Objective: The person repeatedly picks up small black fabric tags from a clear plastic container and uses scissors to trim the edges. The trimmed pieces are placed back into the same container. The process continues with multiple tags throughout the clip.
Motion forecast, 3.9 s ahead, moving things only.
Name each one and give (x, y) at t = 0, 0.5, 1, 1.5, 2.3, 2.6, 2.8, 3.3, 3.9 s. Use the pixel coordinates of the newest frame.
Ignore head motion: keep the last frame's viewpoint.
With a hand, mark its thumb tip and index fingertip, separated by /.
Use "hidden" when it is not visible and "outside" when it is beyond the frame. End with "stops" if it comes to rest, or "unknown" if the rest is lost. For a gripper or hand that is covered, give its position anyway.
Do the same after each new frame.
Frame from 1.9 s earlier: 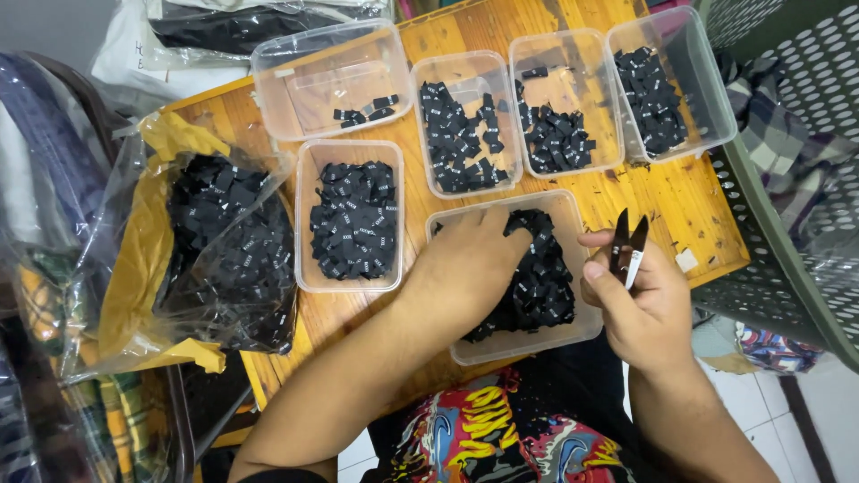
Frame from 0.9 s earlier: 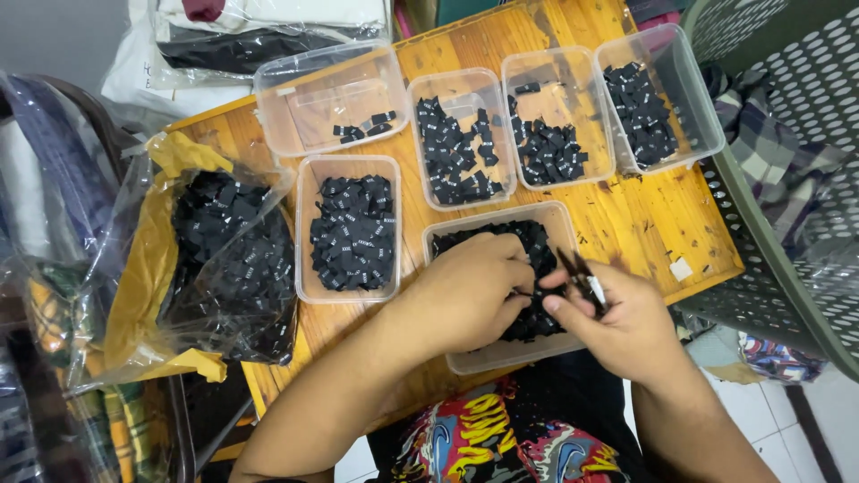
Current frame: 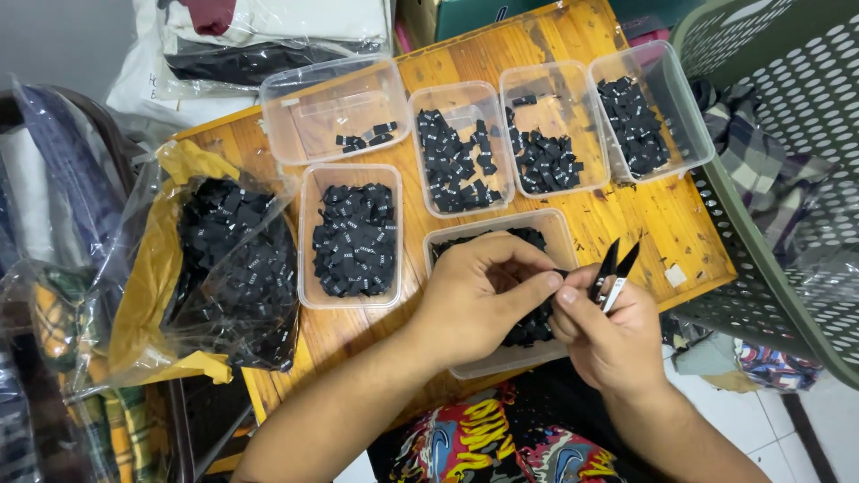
black and silver thread snips: (611, 279) (609, 281) (614, 272) (624, 278) (601, 286) (564, 305) (562, 307) (563, 301) (561, 296)
small black fabric tag: (560, 274) (545, 259) (553, 275) (563, 279) (553, 268) stops
left hand: (554, 277)/(559, 267) (540, 267)/(540, 256) (550, 270)/(559, 257) (558, 284)/(548, 274) (548, 272)/(552, 268) (546, 271)/(552, 280) (545, 271)/(547, 280) (548, 272)/(552, 275) (548, 271)/(552, 273)
right hand: (559, 289)/(557, 282) (568, 296)/(555, 283) (595, 283)/(559, 279) (575, 296)/(567, 271) (614, 287)/(555, 289) (575, 313)/(550, 334) (576, 310)/(549, 340) (575, 309)/(544, 326) (573, 308)/(543, 322)

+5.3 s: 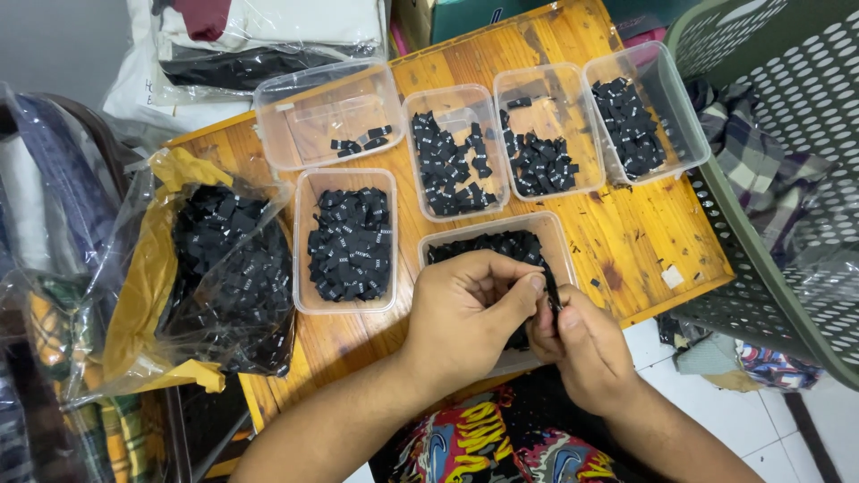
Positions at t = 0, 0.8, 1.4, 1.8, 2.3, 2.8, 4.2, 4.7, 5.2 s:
black and silver thread snips: (553, 298) (555, 300) (553, 296) (559, 301) (555, 297) (554, 297) (624, 276) (632, 283) (573, 307)
small black fabric tag: (544, 272) (546, 275) (545, 274) (546, 272) (547, 273) (547, 275) (566, 281) (548, 290) (551, 277)
left hand: (541, 279)/(545, 284) (541, 280)/(548, 293) (542, 280)/(546, 289) (541, 278)/(547, 281) (542, 278)/(546, 284) (543, 281)/(547, 287) (568, 294)/(562, 282) (554, 298)/(549, 287) (544, 281)/(551, 283)
right hand: (565, 313)/(543, 334) (567, 313)/(544, 337) (564, 310)/(545, 336) (572, 308)/(545, 333) (569, 311)/(542, 332) (564, 311)/(545, 337) (578, 289)/(585, 310) (617, 304)/(589, 285) (591, 316)/(552, 332)

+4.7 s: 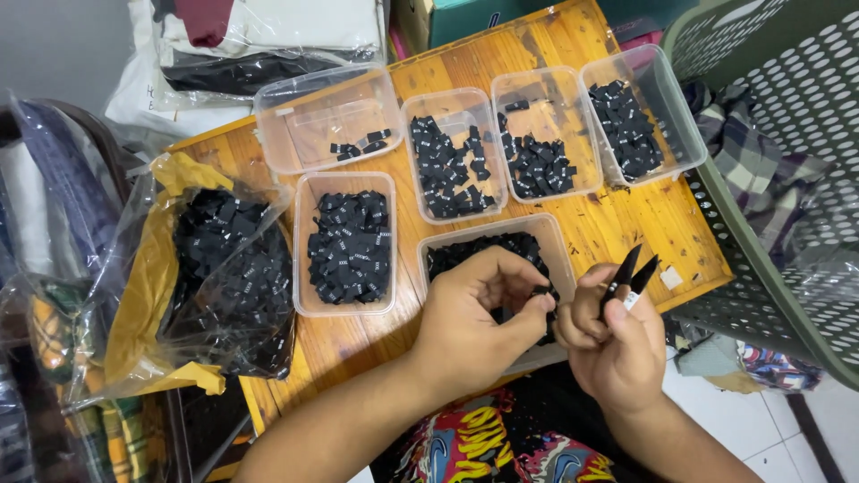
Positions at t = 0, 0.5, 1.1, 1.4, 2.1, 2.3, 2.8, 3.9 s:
black and silver thread snips: (627, 284) (569, 308) (563, 304) (562, 304) (557, 302) (555, 300) stops
small black fabric tag: (544, 291) (546, 278) stops
left hand: (550, 299)/(545, 288) (540, 282)/(546, 285) (535, 278)/(549, 258) (544, 285)/(546, 269) (542, 282)/(545, 288) (540, 279)/(541, 285) stops
right hand: (613, 305)/(585, 287) (587, 317)/(549, 333) (576, 311)/(549, 330) (575, 312)/(549, 330) (569, 313)/(544, 335) (565, 312)/(543, 336) stops

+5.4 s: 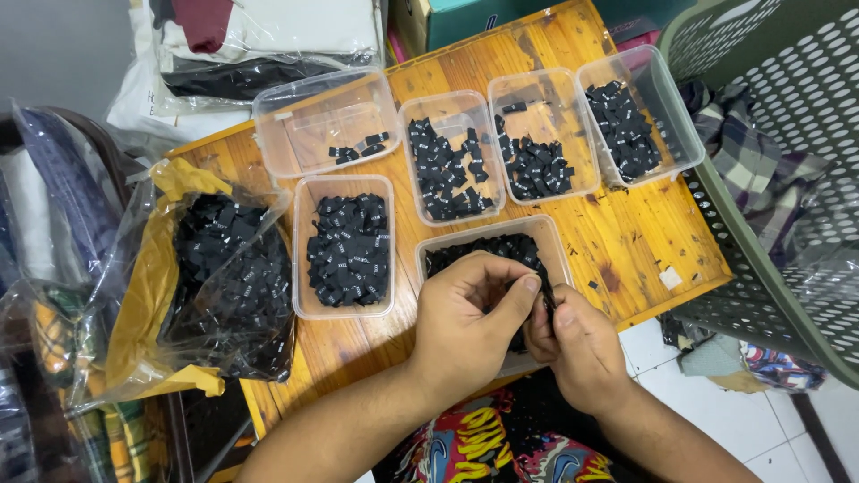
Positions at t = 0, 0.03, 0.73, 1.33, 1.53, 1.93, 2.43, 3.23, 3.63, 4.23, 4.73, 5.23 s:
black and silver thread snips: (549, 297) (549, 296) (548, 295) (566, 287) (603, 269) (611, 263) (614, 270) (592, 278) (588, 279) (594, 277) (599, 276) (599, 295)
small black fabric tag: hidden hidden hidden hidden hidden hidden hidden (519, 286) (535, 290) (535, 287) (538, 288) (549, 291)
left hand: (535, 278)/(537, 288) (535, 278)/(537, 287) (533, 278)/(537, 284) (523, 270)/(527, 267) (424, 240)/(432, 240) (357, 259)/(357, 256) (462, 277)/(475, 287) (521, 294)/(523, 283) (522, 304)/(527, 289) (521, 293)/(527, 281) (515, 300)/(523, 284) (531, 284)/(541, 285)
right hand: (560, 309)/(538, 334) (560, 309)/(538, 334) (558, 306)/(545, 338) (576, 299)/(548, 311) (616, 277)/(579, 291) (628, 267)/(582, 278) (631, 272)/(583, 280) (571, 294)/(558, 280) (554, 291)/(554, 274) (560, 292)/(564, 282) (560, 285)/(561, 278) (559, 297)/(563, 292)

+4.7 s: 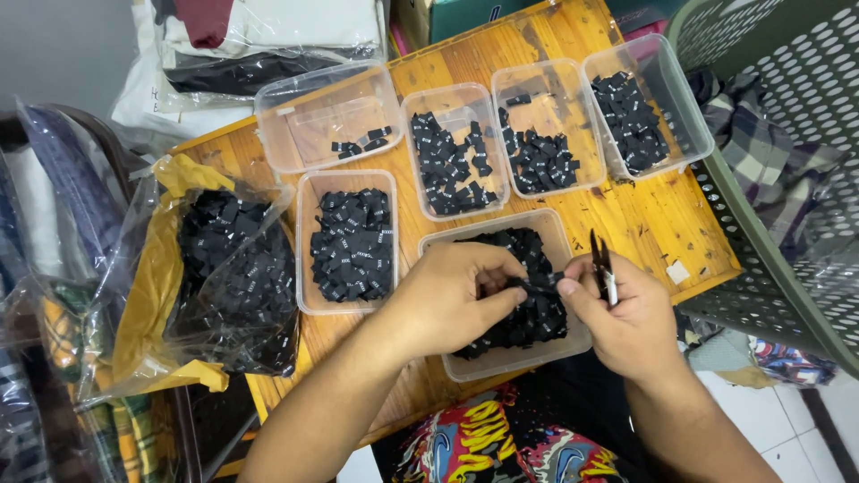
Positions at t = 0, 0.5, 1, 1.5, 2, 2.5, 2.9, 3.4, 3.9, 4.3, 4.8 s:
black and silver thread snips: (604, 271) (604, 290) (605, 282) (630, 275) (611, 280) (558, 302) (550, 300) (550, 295) (550, 293) (556, 298) (603, 286)
small black fabric tag: (541, 283) (552, 286) (546, 263) (565, 268) (560, 288) (532, 270) (533, 271) (537, 273) (538, 272) (539, 272) (555, 302)
left hand: (518, 295)/(526, 279) (534, 280)/(544, 280) (545, 262)/(548, 262) (551, 286)/(582, 275) (554, 288)/(560, 265) (526, 275)/(513, 245) (530, 276)/(503, 248) (534, 277)/(502, 257) (534, 277)/(501, 260) (533, 275)/(498, 262) (545, 305)/(542, 274)
right hand: (564, 281)/(565, 273) (563, 293)/(567, 287) (580, 289)/(559, 275) (577, 286)/(575, 283) (564, 294)/(564, 288) (570, 304)/(544, 323) (563, 309)/(538, 332) (561, 310)/(540, 329) (561, 309)/(541, 328) (568, 307)/(542, 327) (566, 299)/(563, 295)

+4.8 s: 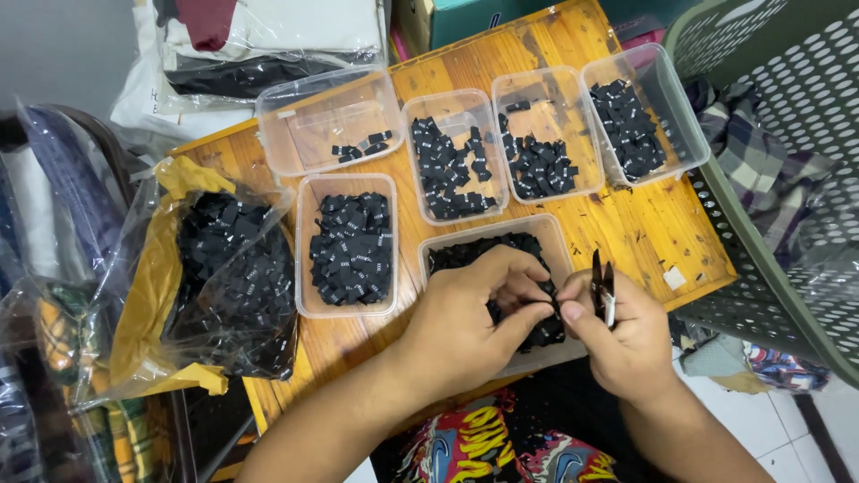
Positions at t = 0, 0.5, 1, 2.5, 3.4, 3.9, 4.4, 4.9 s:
black and silver thread snips: (603, 291) (622, 266) (597, 283) (554, 294) (550, 291) (551, 290) (609, 270) (595, 267)
small black fabric tag: (556, 306) (569, 271) (546, 273) (540, 268) (540, 265) (541, 267) hidden hidden
left hand: (546, 309)/(543, 278) (557, 301)/(552, 257) (550, 284)/(543, 276) (538, 277)/(543, 267) (535, 275)/(537, 265) (535, 276)/(540, 266) (464, 258)/(468, 258) (368, 239)/(356, 254)
right hand: (566, 303)/(563, 300) (591, 282)/(582, 285) (573, 296)/(557, 292) (564, 308)/(539, 322) (558, 306)/(535, 320) (560, 302)/(542, 324) (626, 275)/(581, 286) (612, 269)/(569, 282)

